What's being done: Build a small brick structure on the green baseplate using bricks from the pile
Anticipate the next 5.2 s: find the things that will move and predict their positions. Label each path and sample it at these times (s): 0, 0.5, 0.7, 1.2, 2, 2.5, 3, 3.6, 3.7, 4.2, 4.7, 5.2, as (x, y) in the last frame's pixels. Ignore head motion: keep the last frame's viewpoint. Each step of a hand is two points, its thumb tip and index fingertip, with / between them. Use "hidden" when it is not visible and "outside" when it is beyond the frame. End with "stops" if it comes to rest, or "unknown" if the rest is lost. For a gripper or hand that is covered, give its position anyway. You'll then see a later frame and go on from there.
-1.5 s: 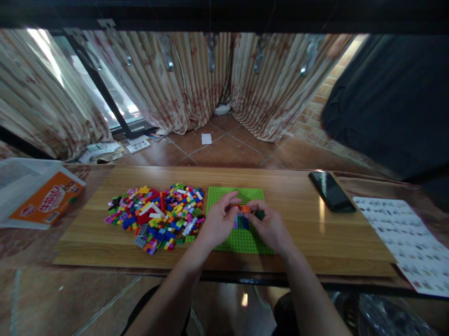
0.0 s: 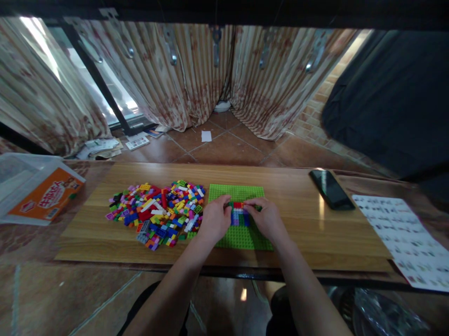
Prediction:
dark green brick: (257, 207) (263, 206) (266, 205) (262, 202) (242, 215) (238, 219) (234, 221) (243, 214) (252, 210) (256, 213) (249, 212) (247, 211)
left hand: (229, 208)/(232, 198) (227, 207)/(231, 198) (226, 206)/(230, 197) (225, 206)/(231, 197) (220, 207)/(226, 196) (221, 208)/(226, 201) (226, 216)/(230, 210) (227, 219)/(231, 216) (226, 217)/(230, 215) (226, 210)/(229, 206) stops
right hand: (245, 205)/(242, 205) (260, 195)/(256, 196) (264, 197)/(262, 193) (258, 204)/(256, 196) (238, 219)/(237, 217) (236, 223)/(232, 222) (234, 225)/(228, 222) (243, 217)/(239, 218) (253, 211)/(249, 212) (254, 212)/(255, 211) (248, 213)/(246, 211) (246, 211)/(248, 208)

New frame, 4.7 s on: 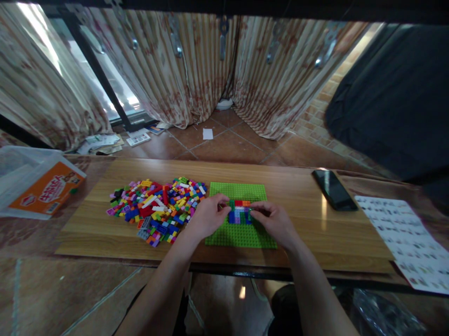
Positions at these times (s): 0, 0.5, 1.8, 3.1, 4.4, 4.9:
small orange brick: hidden hidden hidden hidden (233, 200) (251, 214)
left hand: (229, 208)/(230, 203) (229, 208)/(231, 203) (230, 211)/(233, 202) (165, 188)/(168, 182) (232, 203)/(233, 203) (249, 218)/(250, 217)
right hand: (250, 211)/(248, 209) (248, 209)/(249, 207) (245, 209)/(250, 211) (250, 213)/(247, 196) (267, 193)/(264, 194) (254, 211)/(253, 210)

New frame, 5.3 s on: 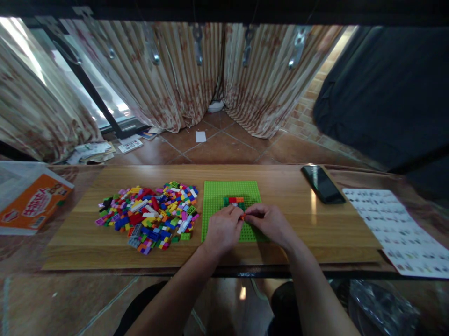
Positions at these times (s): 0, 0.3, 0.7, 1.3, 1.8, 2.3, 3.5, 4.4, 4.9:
lime green brick: (185, 236) (185, 236) (185, 236) (185, 236) (185, 236) (185, 236) (186, 237) (236, 204) (232, 206)
left hand: (241, 220)/(241, 219) (242, 220)/(241, 219) (242, 220)/(242, 220) (238, 216)/(239, 218) (239, 216)/(240, 221) (238, 215)/(239, 221) (157, 184)/(162, 189) (215, 203)/(219, 203) (219, 207)/(221, 205)
right hand: (245, 216)/(243, 218) (247, 215)/(244, 218) (245, 214)/(244, 216) (245, 213)/(245, 214) (244, 213)/(245, 216) (250, 204)/(251, 213) (188, 242)/(185, 238) (238, 205)/(236, 204) (234, 207)/(231, 205)

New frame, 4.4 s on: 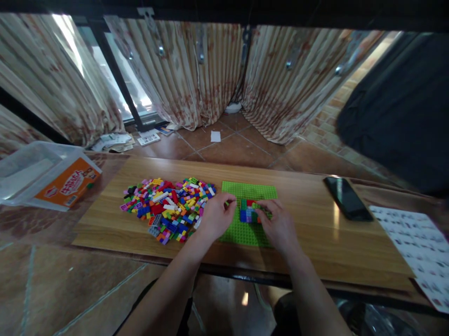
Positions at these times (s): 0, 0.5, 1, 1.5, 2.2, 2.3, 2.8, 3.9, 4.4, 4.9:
left hand: (234, 203)/(237, 203) (237, 207)/(239, 205) (237, 208)/(239, 206) (239, 210)/(243, 206) (243, 216)/(249, 208) (243, 217)/(249, 208) (244, 217)/(249, 208) (246, 218)/(250, 207) (195, 189)/(200, 187) (195, 196)/(202, 192)
right hand: (257, 208)/(255, 206) (252, 209)/(249, 207) (252, 208)/(250, 204) (252, 210)/(248, 205) (259, 208)/(254, 202) (261, 205)/(258, 200) (259, 203)/(259, 200) (255, 203)/(258, 198) (265, 199)/(263, 198) (260, 201)/(259, 201)

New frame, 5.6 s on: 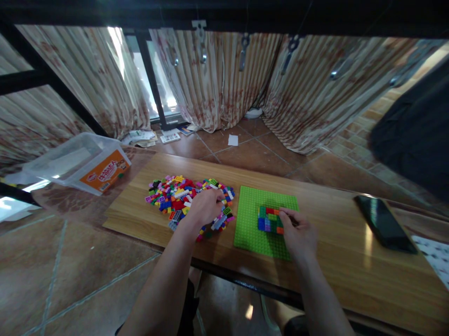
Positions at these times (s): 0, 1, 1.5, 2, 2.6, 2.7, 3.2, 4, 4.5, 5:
small blue brick: hidden hidden hidden hidden (233, 192) (233, 191) (258, 200) (267, 214) stops
left hand: (218, 203)/(224, 206) (225, 212)/(231, 213) (213, 207)/(220, 203) (209, 200)/(218, 198) (231, 194)/(232, 193) (231, 194)/(231, 193) (254, 204)/(256, 202) (265, 217)/(266, 214) stops
right hand: (281, 212)/(278, 212) (281, 212)/(278, 211) (281, 212)/(277, 212) (280, 212)/(277, 212) (282, 212)/(278, 212) (283, 212)/(279, 212) (287, 212)/(281, 210) (283, 212)/(278, 212) (274, 212)/(273, 210) (272, 214)/(270, 210)

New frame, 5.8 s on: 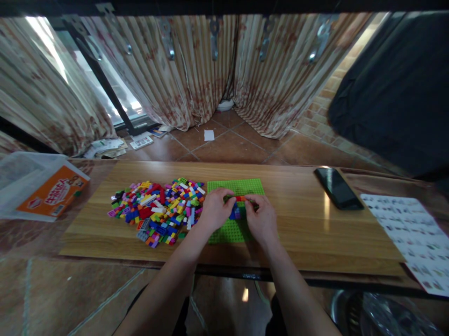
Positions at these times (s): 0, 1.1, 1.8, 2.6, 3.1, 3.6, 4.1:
small lime green brick: hidden hidden hidden (184, 221) (185, 220) (195, 205) (204, 209)
left hand: (233, 199)/(235, 197) (217, 185)/(222, 185) (155, 176)/(160, 174) (153, 177)/(158, 175) (155, 177)/(160, 176) (191, 195)/(194, 202) (206, 199)/(208, 200)
right hand: (248, 201)/(243, 199) (253, 199)/(249, 197) (245, 206)/(240, 197) (189, 225)/(179, 215) (187, 224)/(181, 218) (195, 211)/(194, 206) (200, 213)/(201, 213)

